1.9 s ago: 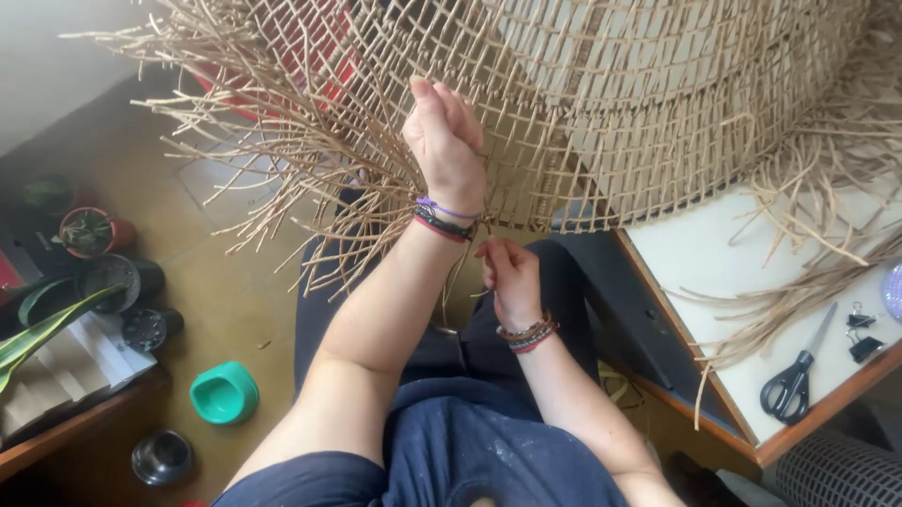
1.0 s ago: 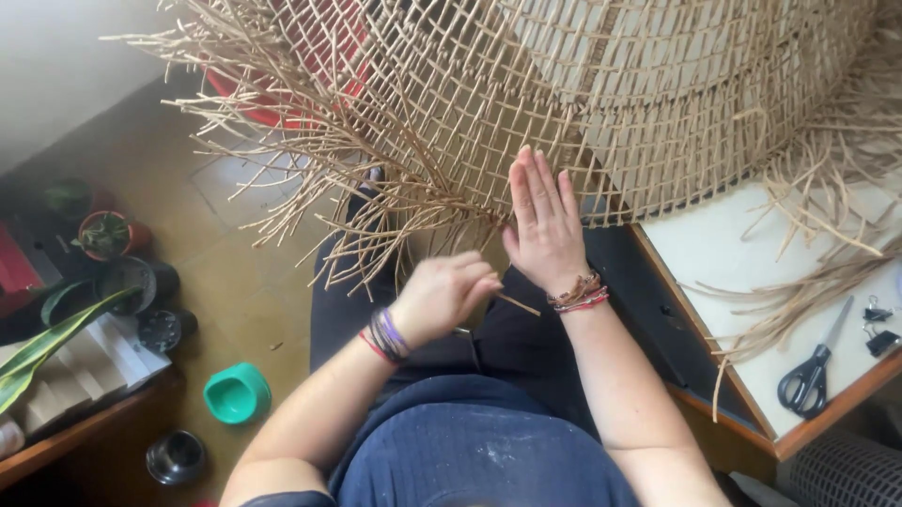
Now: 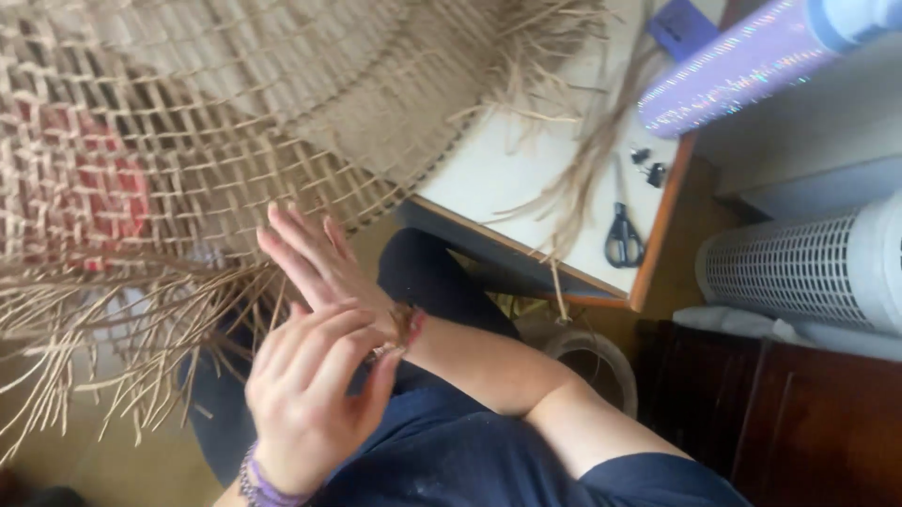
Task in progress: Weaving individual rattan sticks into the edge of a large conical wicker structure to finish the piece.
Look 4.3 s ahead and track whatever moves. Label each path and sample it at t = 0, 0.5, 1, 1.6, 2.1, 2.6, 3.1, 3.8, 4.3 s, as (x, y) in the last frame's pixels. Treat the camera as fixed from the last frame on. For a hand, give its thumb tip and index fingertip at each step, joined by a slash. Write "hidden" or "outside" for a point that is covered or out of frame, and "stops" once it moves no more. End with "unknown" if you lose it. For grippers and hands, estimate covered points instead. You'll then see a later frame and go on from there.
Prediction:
thin tan rattan stick: hidden (586, 164) (538, 229) (357, 351) (357, 448) (364, 343) (411, 307) (329, 263) (305, 258)
left hand: (394, 342)/(385, 338) (516, 220)/(509, 208) (438, 319)/(440, 314) (128, 438)/(186, 451) (260, 354)/(290, 314) (268, 291)/(289, 295) (322, 267)/(343, 252) (301, 275)/(309, 266) (329, 280)/(342, 290)
right hand: (287, 296)/(264, 239) (547, 239)/(560, 189) (551, 212)/(552, 170) (468, 233)/(436, 231) (327, 342)/(350, 388) (381, 336)/(370, 342) (424, 318)/(420, 335) (312, 282)/(317, 270) (293, 285)/(294, 255)

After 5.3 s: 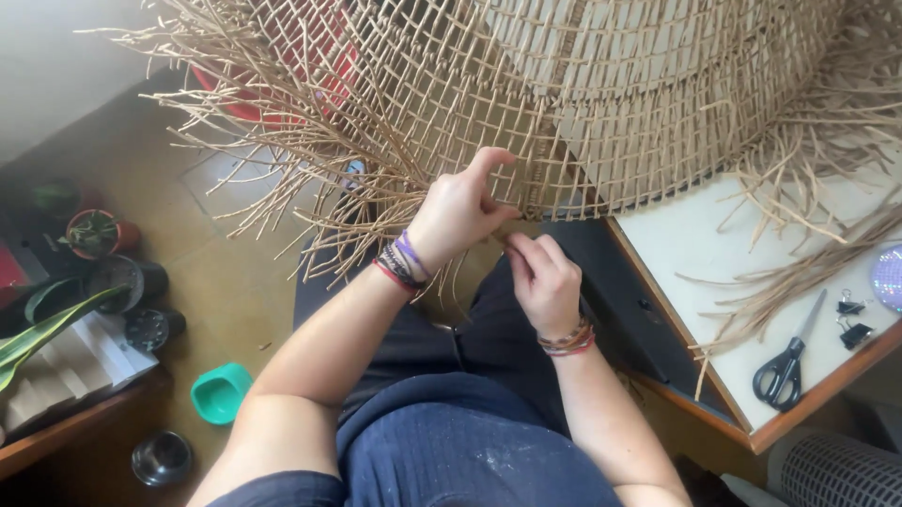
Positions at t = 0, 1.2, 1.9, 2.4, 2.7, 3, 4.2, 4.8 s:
thin tan rattan stick: (505, 234) (495, 256) (453, 214) (481, 238) hidden hidden hidden hidden
thin tan rattan stick: hidden hidden hidden hidden hidden (822, 285) (719, 424) (537, 321)
left hand: (513, 215)/(512, 165) (507, 213)/(502, 249) (427, 187)/(431, 242) (477, 305)/(483, 277) (628, 325)/(622, 327) (682, 344)/(674, 337) (683, 251)/(697, 264) (501, 245)/(518, 277)
right hand: (506, 246)/(505, 235) (494, 275)/(482, 296) (495, 199)/(497, 149) (480, 218)/(506, 158) (663, 279)/(667, 262) (761, 291)/(754, 286) (822, 418)/(828, 416) (564, 328)/(536, 331)

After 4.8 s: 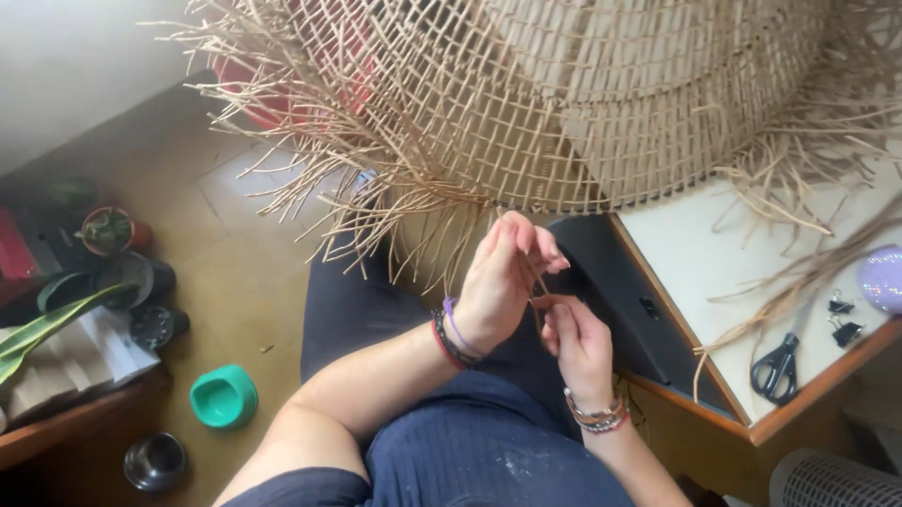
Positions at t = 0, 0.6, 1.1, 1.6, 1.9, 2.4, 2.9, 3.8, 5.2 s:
thin tan rattan stick: (541, 293) (568, 291) (542, 216) (507, 196) (507, 204) (498, 224) (511, 223) (494, 208) hidden
left hand: (510, 218)/(525, 247) (503, 225)/(525, 221) (501, 220)/(498, 209) (503, 207)/(493, 185) (498, 235)/(500, 228) (502, 256)/(492, 261) (523, 207)/(532, 160) (463, 92)/(467, 143) (675, 359)/(649, 348)
right hand: (566, 303)/(540, 306) (595, 317)/(577, 302) (549, 238)/(547, 228) (511, 217)/(511, 207) (497, 213)/(521, 189) (496, 282)/(500, 278) (510, 236)/(505, 232) (493, 240)/(489, 248) (737, 300)/(733, 291)

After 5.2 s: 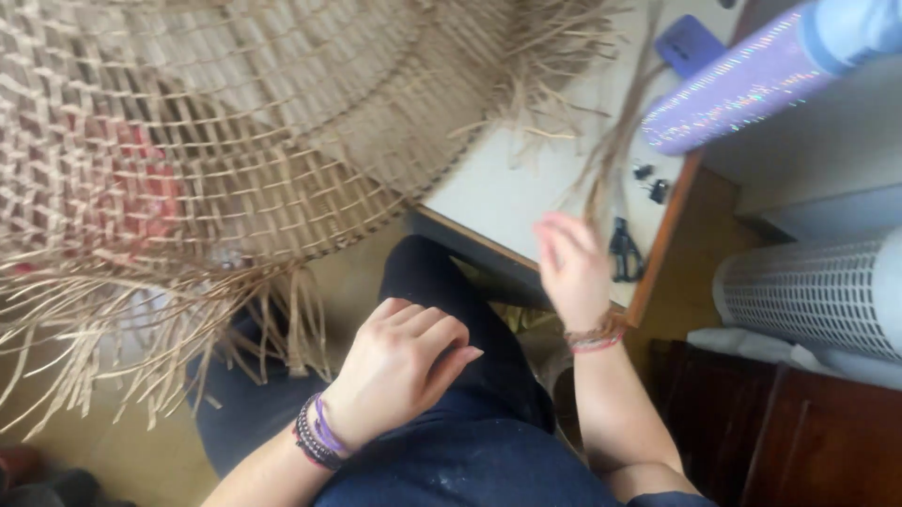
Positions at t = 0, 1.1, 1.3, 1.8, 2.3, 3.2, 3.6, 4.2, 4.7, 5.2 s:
thin tan rattan stick: hidden (565, 383) (483, 379) (360, 405) (371, 343) (332, 264) (302, 258) (333, 289) (317, 295) (299, 267)
left hand: (478, 349)/(456, 350) (439, 208)/(461, 210) (311, 249)/(367, 259) (255, 320)/(301, 325) (289, 297)/(326, 296) (325, 270)/(302, 252) (331, 272)/(322, 261) (325, 294)/(319, 301) (310, 296)/(301, 254) (152, 204)/(205, 240)
right hand: (541, 233)/(537, 226) (681, 439)/(671, 436) (530, 316)/(525, 314) (358, 340)/(344, 344) (394, 349)/(392, 364) (333, 304)/(324, 285) (291, 284)/(279, 250) (351, 301)/(349, 291) (335, 276)/(324, 278) (345, 283)/(356, 292)

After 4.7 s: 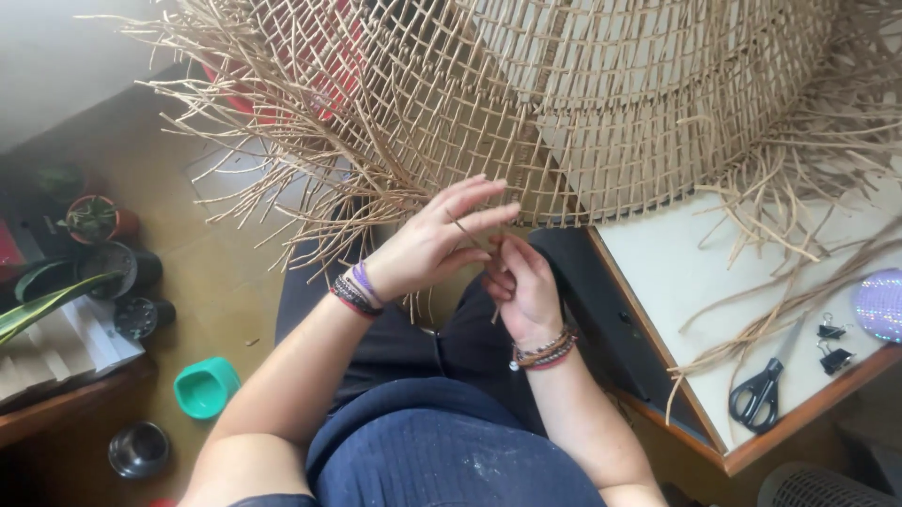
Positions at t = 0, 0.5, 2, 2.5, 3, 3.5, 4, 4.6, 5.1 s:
thin tan rattan stick: (488, 251) (476, 217) (450, 219) hidden hidden hidden hidden hidden hidden
thin tan rattan stick: hidden hidden hidden hidden (798, 312) (871, 344) outside (548, 370) (529, 322)
left hand: (491, 250)/(516, 210) (425, 96)/(440, 149) (438, 241)/(415, 258) (455, 253)/(431, 200) (657, 320)/(651, 302) (669, 348)/(663, 336) (698, 364)/(724, 350) (561, 274)/(590, 261) (514, 256)/(535, 282)
right hand: (504, 243)/(491, 239) (487, 252)/(492, 266) (479, 215)/(470, 160) (527, 312)/(533, 281) (786, 302)/(797, 310) outside outside (582, 314)/(553, 344) (539, 324)/(526, 330)

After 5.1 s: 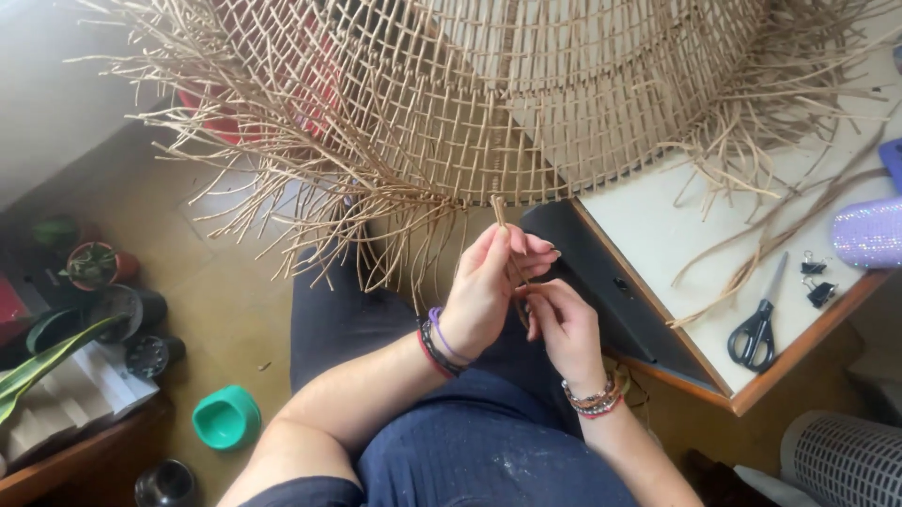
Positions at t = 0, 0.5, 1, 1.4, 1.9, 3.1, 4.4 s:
thin tan rattan stick: (521, 289) (545, 284) (515, 228) (469, 203) (472, 209) (486, 217) (467, 232)
left hand: (499, 228)/(521, 249) (494, 230)/(526, 218) (483, 223)/(481, 210) (477, 196)/(475, 201) (482, 274)/(475, 291) (482, 221)/(487, 204) (463, 185)/(467, 215)
right hand: (532, 291)/(521, 298) (556, 301)/(543, 301) (537, 261)/(528, 242) (480, 221)/(476, 202) (479, 246)/(482, 240) (493, 219)/(481, 224) (479, 268)/(467, 268)

